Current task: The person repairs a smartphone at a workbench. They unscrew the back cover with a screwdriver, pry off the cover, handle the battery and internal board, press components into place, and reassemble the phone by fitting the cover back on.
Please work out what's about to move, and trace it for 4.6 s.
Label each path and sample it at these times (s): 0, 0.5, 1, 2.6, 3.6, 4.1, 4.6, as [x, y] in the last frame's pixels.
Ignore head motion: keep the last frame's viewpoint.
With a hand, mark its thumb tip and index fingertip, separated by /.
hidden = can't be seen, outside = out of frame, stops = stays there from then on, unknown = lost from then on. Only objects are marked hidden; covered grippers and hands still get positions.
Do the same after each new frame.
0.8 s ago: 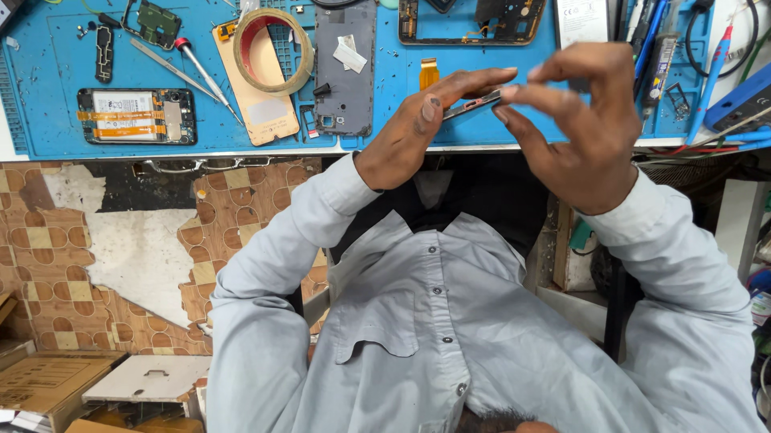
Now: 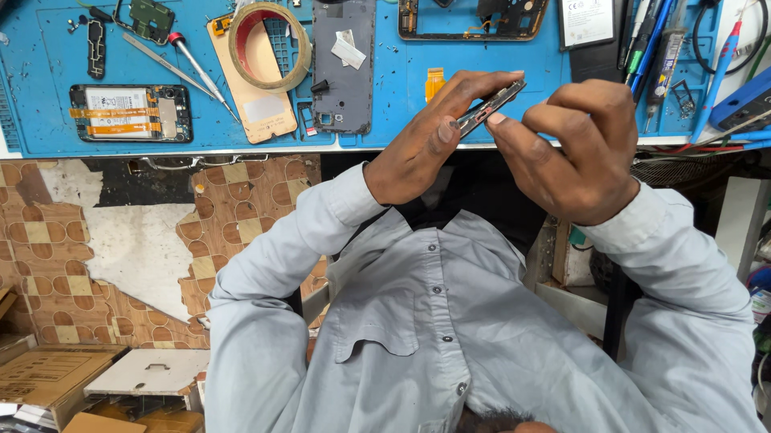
smartphone with loose panel and orange flex cable: [488, 107] [483, 130] [481, 131] [450, 88] [457, 89] [460, 95] [464, 91]
black tweezers: hidden hidden hidden hidden [620, 79] [539, 133] [534, 136]
left hand: [442, 130]/[504, 82] [456, 139]/[505, 94] [456, 133]/[505, 97] [422, 126]/[477, 60] [426, 132]/[484, 60] [429, 140]/[490, 67] [433, 136]/[494, 62]
right hand: [501, 123]/[497, 123] [487, 144]/[508, 119] [492, 138]/[507, 123] outside [571, 95]/[547, 79] [480, 122]/[489, 97] [480, 119]/[491, 104]

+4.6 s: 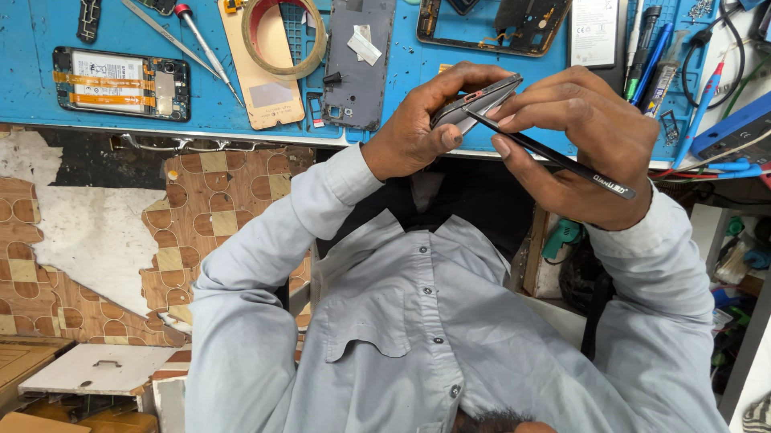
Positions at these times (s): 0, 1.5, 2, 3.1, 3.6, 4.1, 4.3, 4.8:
smartphone with loose panel and orange flex cable: [476, 103] [485, 191] [425, 98] [414, 108] [416, 111] [414, 120] [422, 126] [422, 126]
small thin metal blade: [364, 47] [364, 47] [366, 35] [400, 79] [389, 82] [406, 96] [413, 110] [430, 134]
left hand: [447, 144]/[503, 79] [469, 252]/[512, 155] [389, 131]/[459, 69] [382, 93]/[450, 74] [387, 90]/[435, 98] [371, 119]/[464, 97] [386, 109]/[457, 92] [396, 113]/[472, 106]
right hand: [497, 133]/[513, 119] [404, 58]/[416, 40] [345, 32]/[367, 15] [412, 84]/[406, 69] [409, 76]/[396, 71] [424, 93]/[413, 80] [438, 110]/[429, 97] [452, 137]/[440, 119]

